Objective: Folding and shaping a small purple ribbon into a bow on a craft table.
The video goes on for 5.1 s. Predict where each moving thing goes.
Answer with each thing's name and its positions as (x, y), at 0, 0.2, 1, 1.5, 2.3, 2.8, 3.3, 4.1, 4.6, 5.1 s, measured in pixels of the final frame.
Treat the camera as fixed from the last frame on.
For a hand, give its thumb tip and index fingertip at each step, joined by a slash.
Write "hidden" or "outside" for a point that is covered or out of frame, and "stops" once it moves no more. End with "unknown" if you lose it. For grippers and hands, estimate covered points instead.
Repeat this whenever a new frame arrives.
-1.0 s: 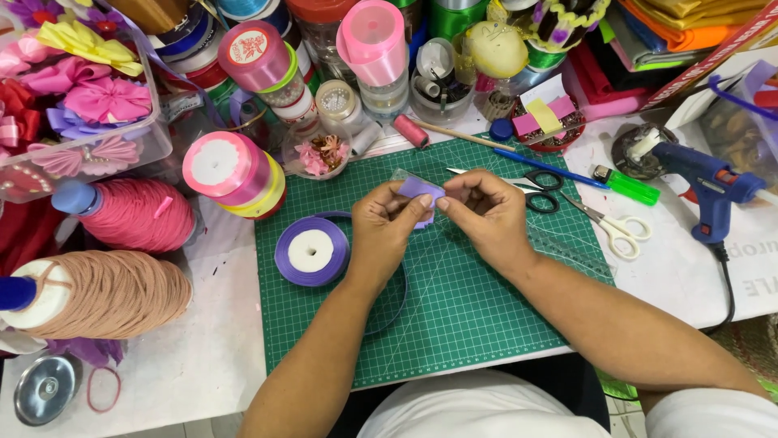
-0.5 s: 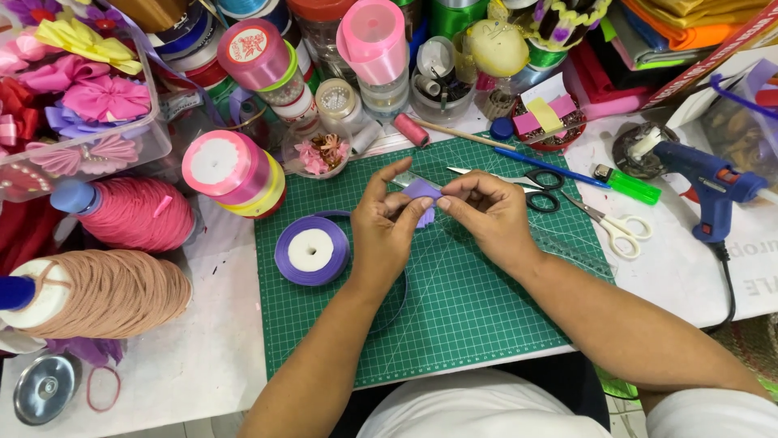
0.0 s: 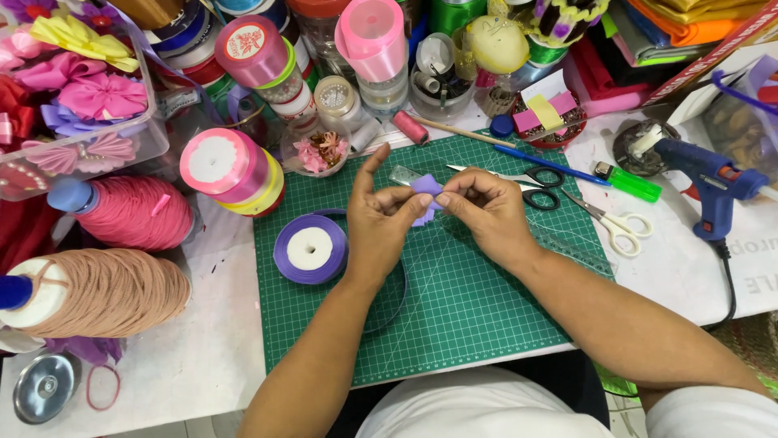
folded purple ribbon piece: (425, 196) (422, 195) (405, 194) (407, 186) (422, 193) (425, 196) (430, 193) (429, 195) (430, 200) (432, 202)
gathered purple ribbon on a needle: hidden hidden hidden (452, 181) (453, 186) (451, 186) (451, 189) (449, 191) (448, 199) (450, 200)
left hand: (430, 197)/(386, 146) (425, 193)/(375, 145) (399, 185)/(347, 127) (402, 189)/(369, 135) (422, 199)/(383, 140) (426, 201)/(387, 142) (432, 200)/(386, 141) stops
right hand: (437, 194)/(440, 192) (433, 195)/(434, 193) (423, 215)/(420, 182) (460, 186)/(463, 175) (457, 187)/(464, 182) (453, 188)/(460, 179) (454, 194)/(460, 186) (448, 197)/(454, 190) (448, 195)/(445, 179) (441, 195)/(441, 197)

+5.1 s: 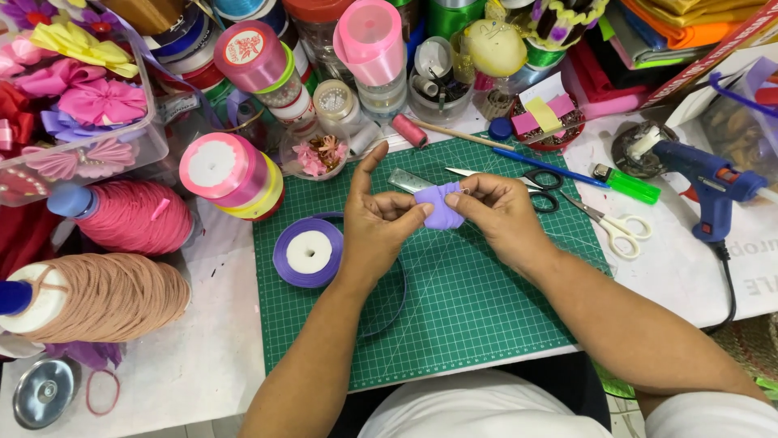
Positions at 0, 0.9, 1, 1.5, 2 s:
right hand: (439, 199)/(440, 201) (441, 197)/(440, 200) (441, 197)/(440, 199) (438, 208)/(440, 185) (430, 209)/(431, 212)

